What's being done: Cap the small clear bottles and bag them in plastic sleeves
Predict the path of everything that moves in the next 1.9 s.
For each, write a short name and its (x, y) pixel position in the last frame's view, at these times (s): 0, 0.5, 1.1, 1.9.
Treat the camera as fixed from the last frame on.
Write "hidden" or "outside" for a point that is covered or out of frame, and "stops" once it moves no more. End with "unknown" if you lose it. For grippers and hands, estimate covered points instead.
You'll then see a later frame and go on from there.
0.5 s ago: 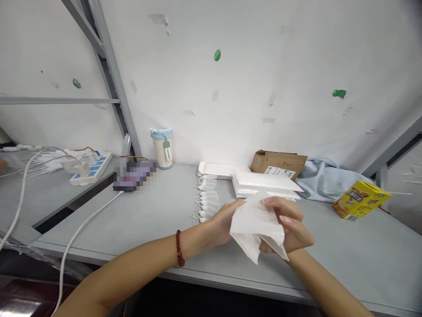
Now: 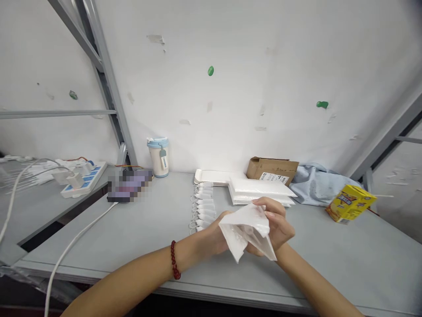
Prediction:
white bubble mailer sleeve: (242, 226) (234, 220) (243, 211) (246, 203)

